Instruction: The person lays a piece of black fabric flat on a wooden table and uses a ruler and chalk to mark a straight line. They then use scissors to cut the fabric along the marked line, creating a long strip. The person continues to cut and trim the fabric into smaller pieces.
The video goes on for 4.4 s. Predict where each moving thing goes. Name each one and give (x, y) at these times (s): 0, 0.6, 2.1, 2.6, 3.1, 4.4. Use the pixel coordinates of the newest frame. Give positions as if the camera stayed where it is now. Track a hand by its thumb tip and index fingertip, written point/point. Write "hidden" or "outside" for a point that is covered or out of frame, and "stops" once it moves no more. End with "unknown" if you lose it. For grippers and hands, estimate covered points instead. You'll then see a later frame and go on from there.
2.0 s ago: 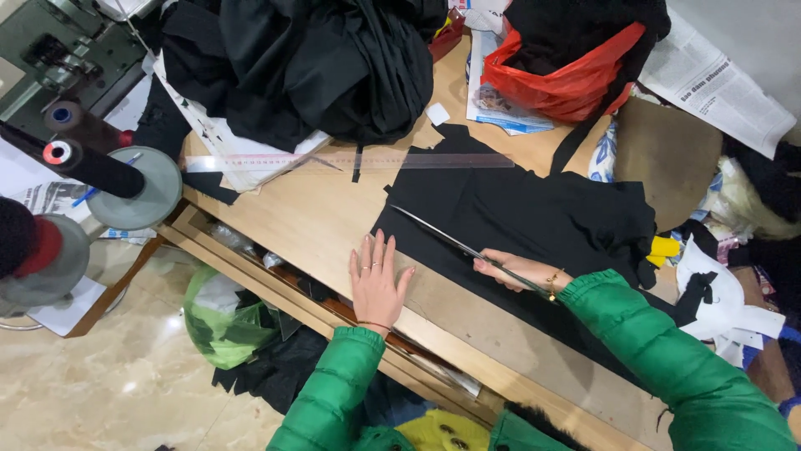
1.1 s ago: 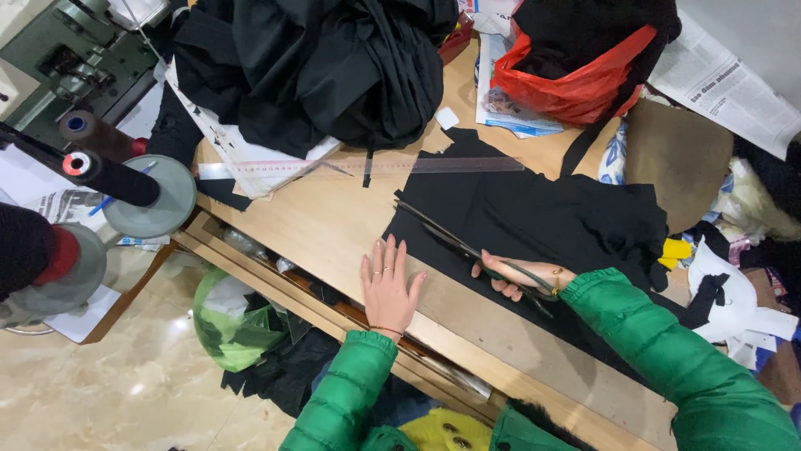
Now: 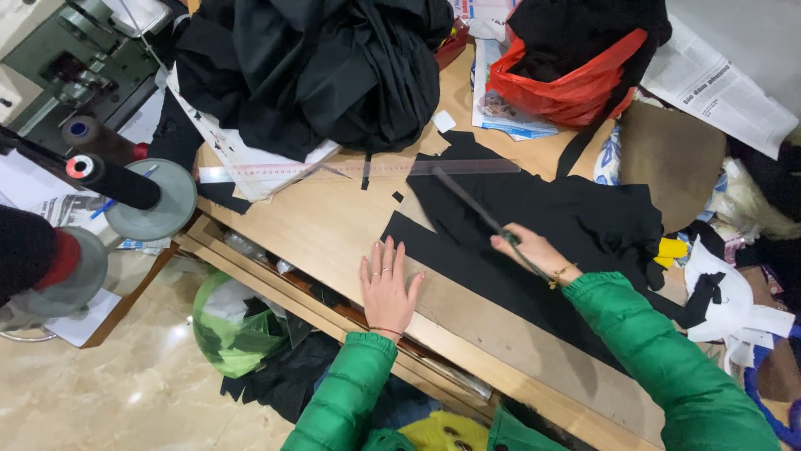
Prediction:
large tailor's scissors: (501, 229) (549, 339) (690, 367) (698, 354) (708, 340) (703, 370)
left hand: (423, 272)/(401, 243) (450, 281)/(445, 262) (474, 308)/(467, 278) (394, 309)/(380, 285) (313, 221)/(307, 209) (412, 252)/(415, 234)
right hand: (490, 238)/(497, 238) (552, 370)/(573, 346) (686, 390)/(726, 382) unknown

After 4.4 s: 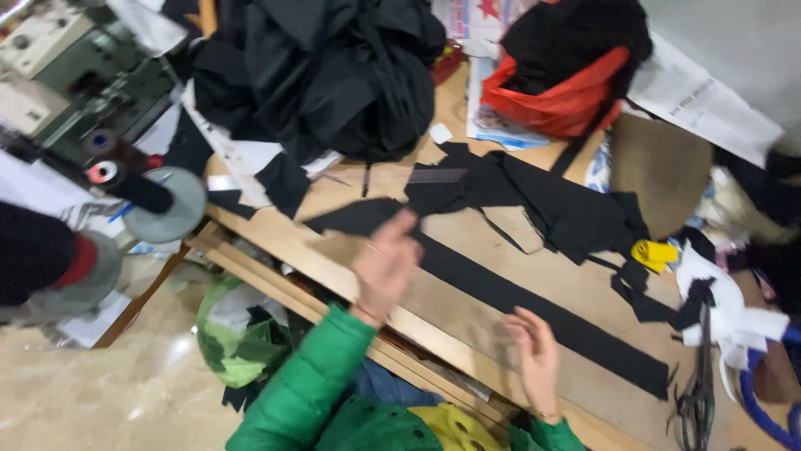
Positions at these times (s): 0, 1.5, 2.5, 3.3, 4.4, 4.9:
short black fabric strip: (357, 218) (627, 360) (596, 343) (595, 343) stops
left hand: (409, 251)/(412, 234) (576, 347)/(580, 327) (552, 311)/(539, 309) (547, 316)/(534, 307) (537, 309)/(529, 312) (538, 321)/(528, 321)
right hand: (519, 330)/(517, 311) (691, 405)/(696, 399) (644, 379)/(648, 381) (648, 382)/(643, 389) (641, 365)/(647, 367) (643, 363)/(650, 368)

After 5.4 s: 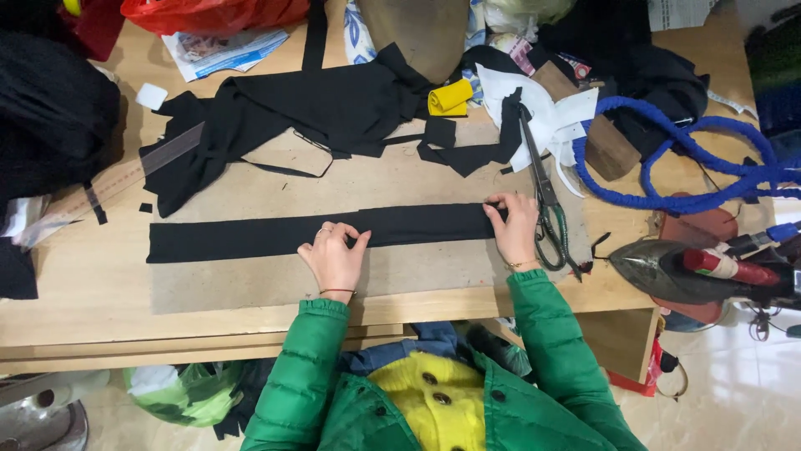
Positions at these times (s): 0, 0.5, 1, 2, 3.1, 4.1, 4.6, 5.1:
short black fabric strip: (428, 223) (433, 222) (399, 215) (441, 235) (445, 247) (326, 199) (319, 209) (317, 209)
left hand: (366, 235)/(355, 240) (368, 237)/(357, 241) (384, 217)/(362, 198) (434, 219)/(443, 213) (431, 235)/(445, 240) (303, 230)/(305, 225) (365, 206)/(367, 190) (367, 205)/(365, 185)
right hand: (483, 207)/(489, 203) (400, 247)/(400, 238) (406, 217)/(410, 212) (451, 226)/(457, 222) (430, 239)/(428, 229) (416, 180)/(411, 167) (548, 243)/(561, 225) (563, 253)/(590, 233)

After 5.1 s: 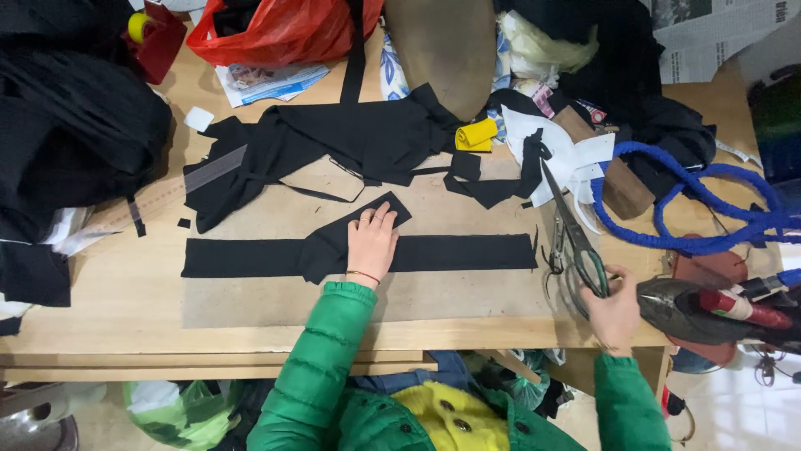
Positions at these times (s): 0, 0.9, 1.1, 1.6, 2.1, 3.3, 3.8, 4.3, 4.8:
large tailor's scissors: (574, 236) (464, 281) (464, 283) (461, 278) (468, 278) hidden hidden hidden (567, 226)
short black fabric strip: (347, 234) (345, 232) (344, 232) (343, 235) (344, 235) (354, 230) (331, 236) (447, 230) (503, 293)
left hand: (394, 233)/(394, 214) (399, 226)/(395, 205) (397, 226)/(396, 205) (395, 226)/(396, 206) (395, 225)/(396, 205) (396, 204)/(405, 217) (365, 198)/(364, 187) (434, 250)/(434, 234) (480, 313)/(477, 292)
right hand: (582, 290)/(608, 271) (483, 297)/(470, 290) (477, 295)/(467, 288) (465, 288)/(461, 279) (478, 283)/(468, 283) unknown

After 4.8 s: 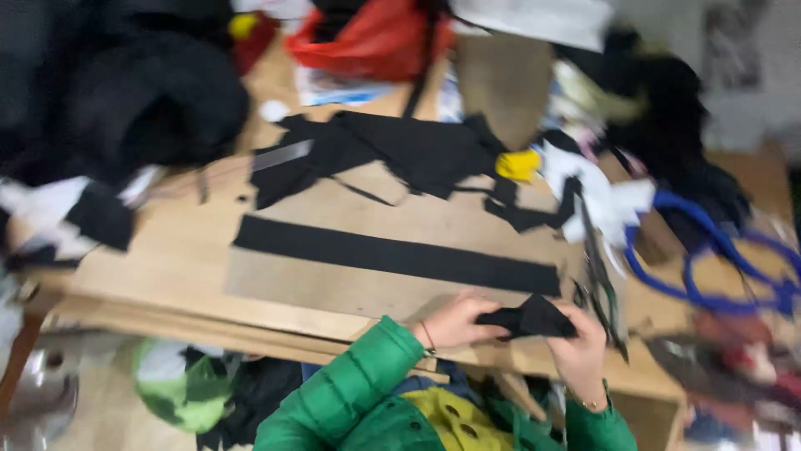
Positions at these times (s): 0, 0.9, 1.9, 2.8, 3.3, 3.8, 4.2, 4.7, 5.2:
large tailor's scissors: (596, 266) (596, 266) (596, 266) (596, 265) (608, 288) (616, 363) (575, 377) (565, 368) (536, 369)
short black fabric strip: (532, 319) (482, 273) (484, 274) (490, 273) (502, 271) stops
left hand: (509, 334)/(507, 314) (443, 261)/(434, 261) (439, 266)/(432, 266) (432, 266)/(431, 256) (479, 338)/(484, 331) (483, 323)/(488, 306) (500, 322)/(510, 288) (513, 326)/(526, 288) (513, 329)/(524, 291)
right hand: (540, 321)/(543, 314) (540, 278)/(546, 282) (544, 277)/(559, 265) (594, 323)/(614, 303) (606, 337)/(633, 319) (636, 407)/(596, 391) (604, 421)/(555, 433) (579, 394)/(557, 367) (538, 382)/(515, 390)

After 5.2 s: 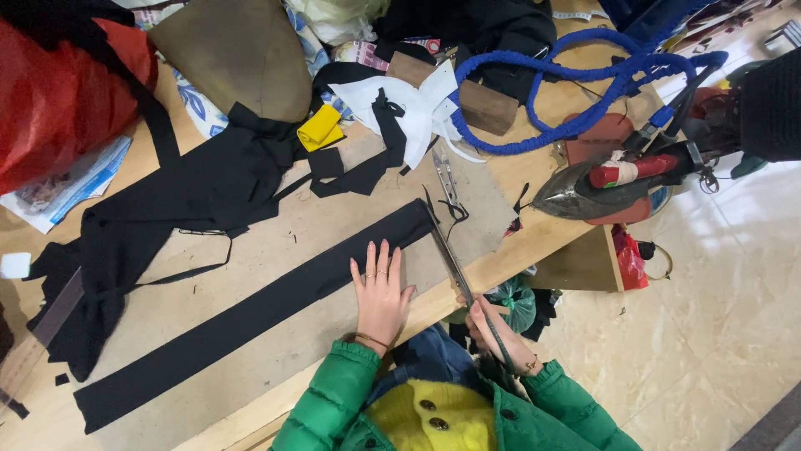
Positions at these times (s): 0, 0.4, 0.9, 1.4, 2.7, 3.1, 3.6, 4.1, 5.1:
large tailor's scissors: (467, 291) (466, 288) (464, 276) (478, 265) (370, 345) (357, 347) (356, 339) (433, 233) (441, 170)
left hand: (414, 287)/(399, 250) (415, 286)/(397, 251) (413, 292)/(398, 256) (388, 317)/(385, 301) (294, 375)/(258, 334) (293, 376)/(258, 336) (293, 378)/(256, 339) (292, 383)/(254, 344) outside
right hand: (474, 301)/(461, 321) (473, 295)/(467, 314) (470, 276)/(460, 286) (484, 280)/(469, 284) (378, 365)/(379, 345) (368, 362)/(371, 387) (362, 347)/(365, 375) (423, 265)/(446, 245) (454, 201)/(466, 168)

